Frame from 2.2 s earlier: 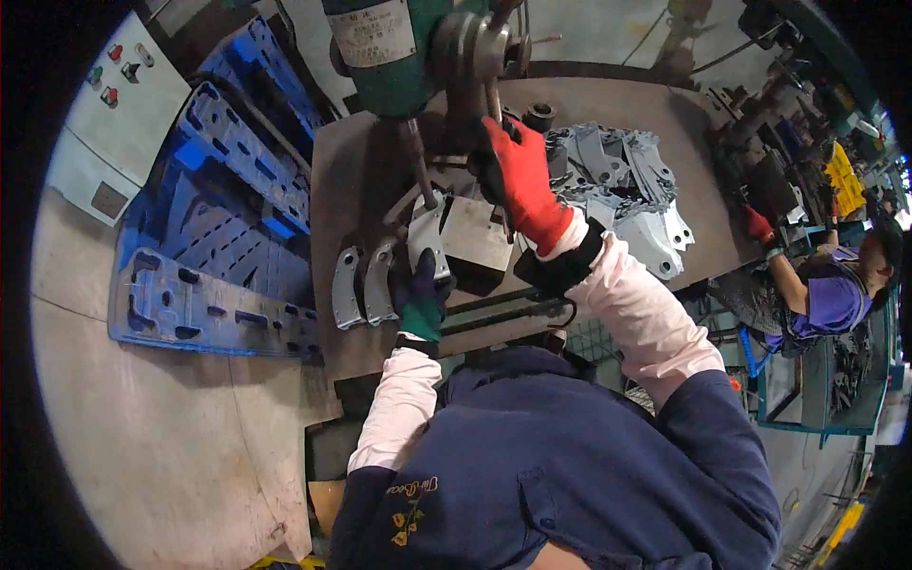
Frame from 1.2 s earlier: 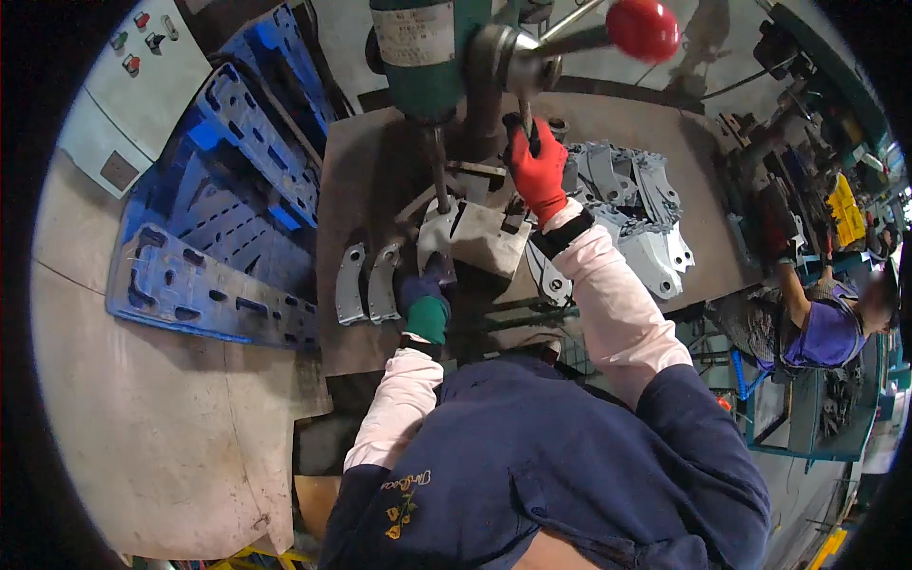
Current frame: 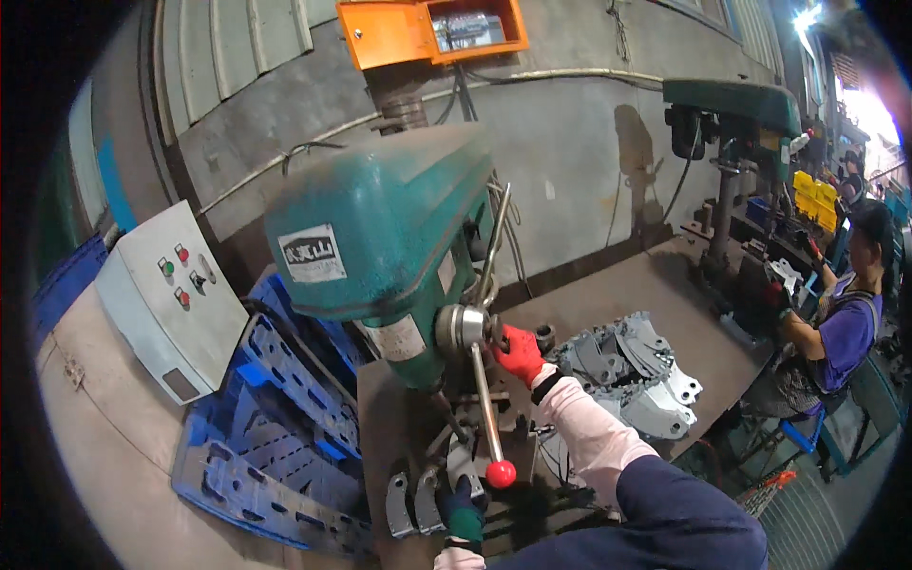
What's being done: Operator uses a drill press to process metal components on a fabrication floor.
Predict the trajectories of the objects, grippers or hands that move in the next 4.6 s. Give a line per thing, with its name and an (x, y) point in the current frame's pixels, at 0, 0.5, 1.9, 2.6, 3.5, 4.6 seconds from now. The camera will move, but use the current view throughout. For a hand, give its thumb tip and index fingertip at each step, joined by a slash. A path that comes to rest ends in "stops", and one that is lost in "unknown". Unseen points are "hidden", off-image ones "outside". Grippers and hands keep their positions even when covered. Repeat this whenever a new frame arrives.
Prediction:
three-spoke drill press feed handle: (480, 331) (469, 325) (461, 321) (468, 328) (467, 330) (475, 347)
curved metal plate: (462, 463) (461, 465) (468, 492) (463, 503) (442, 526) (422, 501)
left hand: (463, 479)/(449, 477) (473, 485)/(460, 479) (453, 490)/(460, 485) (451, 509)/(468, 511) (458, 546)/(452, 541) (447, 534)/(438, 524)
right hand: (489, 347)/(492, 326) (489, 350)/(490, 335) (457, 313)/(428, 330) (448, 317)/(428, 340) (463, 318)/(446, 344) (477, 313)/(448, 313)

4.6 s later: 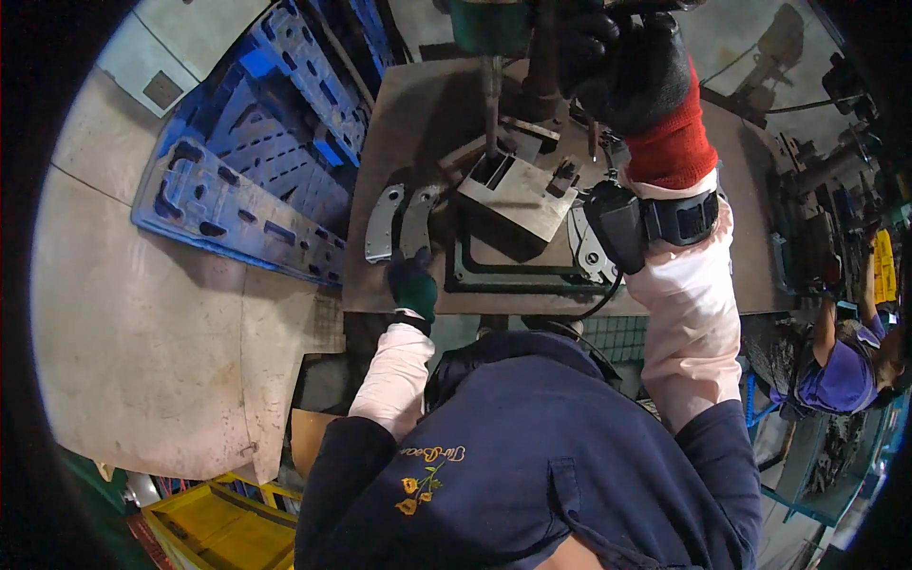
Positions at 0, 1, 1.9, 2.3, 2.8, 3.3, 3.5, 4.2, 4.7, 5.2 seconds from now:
three-spoke drill press feed handle: (598, 36) (597, 37) (593, 31) (591, 24) (591, 24) (591, 24) (591, 24) (591, 24) (620, 10) (607, 27)
curved metal plate: (416, 221) (422, 214) (379, 202) stops
curved metal plate: hidden hidden hidden (604, 236) (602, 226) (635, 226) (609, 237) (488, 206) (479, 187) (477, 187)
left hand: (426, 271)/(421, 256) (443, 244)/(410, 233) (394, 235)/(375, 214) (391, 237)/(366, 212) (435, 245)/(421, 220) (496, 259)/(497, 235) (531, 262)/(535, 234) (474, 228)/(476, 229) (473, 205)/(475, 210) (473, 202)/(474, 206)
right hand: outside outside outside (659, 146)/(643, 148) (578, 279)/(586, 241) (630, 245)/(633, 227) (640, 231)/(626, 226) (647, 128)/(605, 122) outside (672, 8)/outside

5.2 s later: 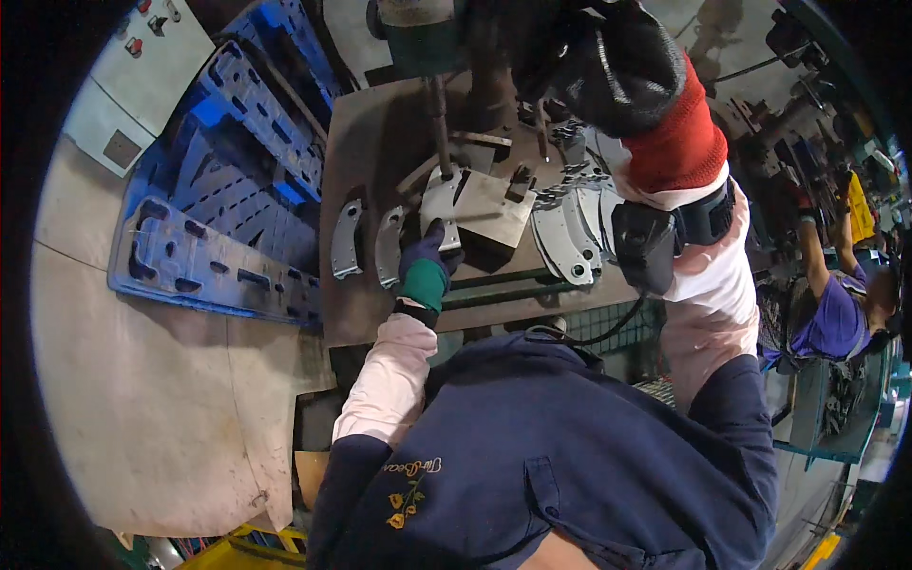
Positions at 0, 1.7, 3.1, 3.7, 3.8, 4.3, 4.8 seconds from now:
three-spoke drill press feed handle: (539, 28) (539, 33) (553, 23) (522, 23) (530, 30) (523, 26) (519, 17)
curved metal plate: (437, 207) (437, 204) (435, 206) (434, 210) (438, 204) (438, 207) (417, 252)
left hand: (436, 221)/(438, 225) (440, 228)/(433, 219) (441, 223)/(424, 213) (446, 238)/(426, 222) (455, 238)/(435, 218) (434, 220)/(431, 214) (421, 293)/(415, 276)
right hand: outside (522, 121)/(520, 125) (544, 74)/(554, 50) (515, 118)/(520, 106) (516, 129)/(520, 122) (529, 47)/(533, 77) (560, 51)/(530, 24)

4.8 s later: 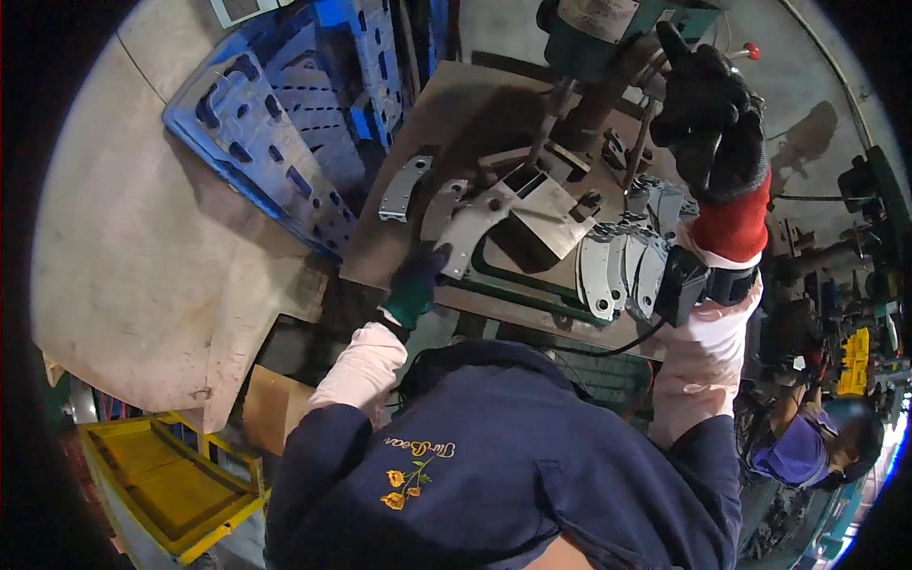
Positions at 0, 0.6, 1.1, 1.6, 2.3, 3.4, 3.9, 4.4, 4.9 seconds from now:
three-spoke drill press feed handle: (670, 71) (674, 66) (658, 55) (671, 84) (671, 84) (683, 73) (681, 79) (655, 105) (648, 105)
curved metal plate: (470, 225) (408, 179) (400, 183) (408, 174) (402, 185) stops
curved metal plate: (596, 274) (596, 274) (596, 274) (596, 274) (610, 257) (503, 204) (504, 196) stops
left hand: (456, 264)/(455, 247) (402, 199)/(395, 186) (404, 207)/(375, 192) (413, 202)/(384, 182) (467, 213)/(463, 193) (493, 227)/(498, 231) (494, 211)/(498, 221) (499, 209)/(495, 212) (499, 214)/(490, 218)
right hand: (698, 112)/(683, 82) (714, 68)/(715, 83) (704, 49)/(708, 77) (682, 193)/(656, 195) (620, 298)/(622, 275) (745, 81)/(664, 45) (741, 79)/(668, 46) (660, 136)/(612, 115) (618, 150)/(606, 151)

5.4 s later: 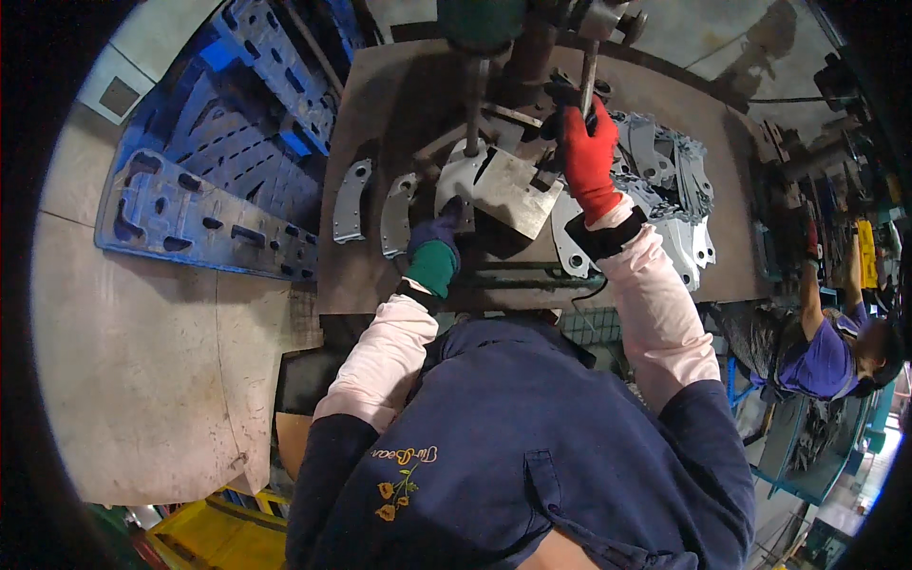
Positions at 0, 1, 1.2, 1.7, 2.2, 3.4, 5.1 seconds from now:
three-spoke drill press feed handle: (594, 40) (613, 22) (614, 14) (630, 20) (621, 11) outside (623, 37)
curved metal plate: (456, 181) (459, 181) (457, 183) (453, 184) (455, 186) (460, 188) (400, 207)
left hand: (452, 202)/(450, 211) (455, 199)/(454, 203) (472, 224)/(460, 204) (462, 200)/(445, 183) (464, 200)/(445, 183) (454, 206)/(466, 210) (422, 243)/(390, 231)
right hand: (562, 106)/(562, 99) (577, 93)/(588, 75) (575, 89)/(587, 73) (606, 50)/(614, 40) (597, 56)/(598, 61) (679, 56)/(628, 12) outside

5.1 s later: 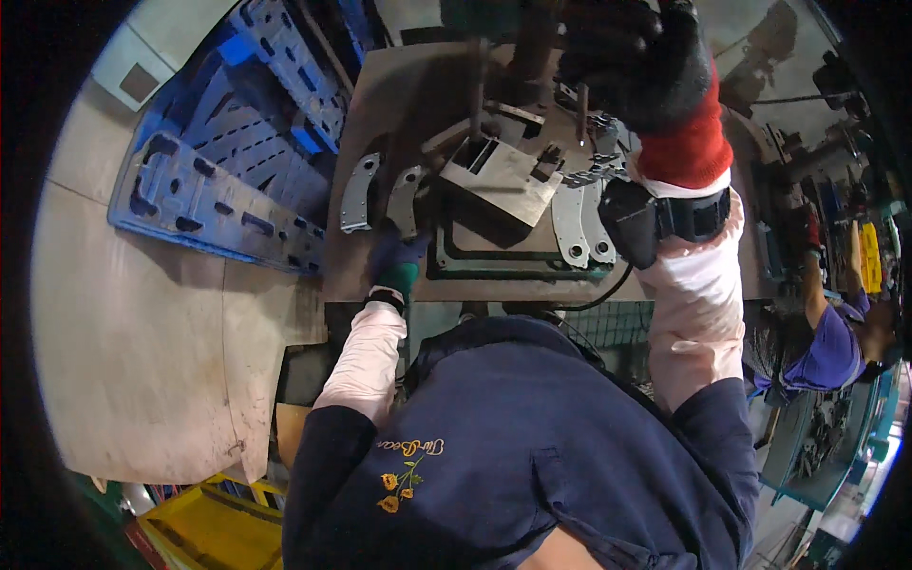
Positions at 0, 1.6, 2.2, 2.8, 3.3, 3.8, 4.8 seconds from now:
three-spoke drill press feed handle: (598, 21) (611, 6) (611, 6) (611, 6) outside outside (585, 41)
curved metal plate: (569, 224) (598, 206) (547, 210) (472, 192) (468, 173) (460, 174) (459, 171)
left hand: (425, 235)/(394, 223) (385, 235)/(374, 229) (493, 249)/(493, 210) (460, 258)/(465, 228) (464, 201)/(465, 215) (458, 199)/(449, 195) (459, 195)/(451, 196)
right hand: outside (594, 237)/(589, 215) (579, 210)/(583, 173) (685, 39)/(603, 19) outside outside (637, 75)/(581, 81)

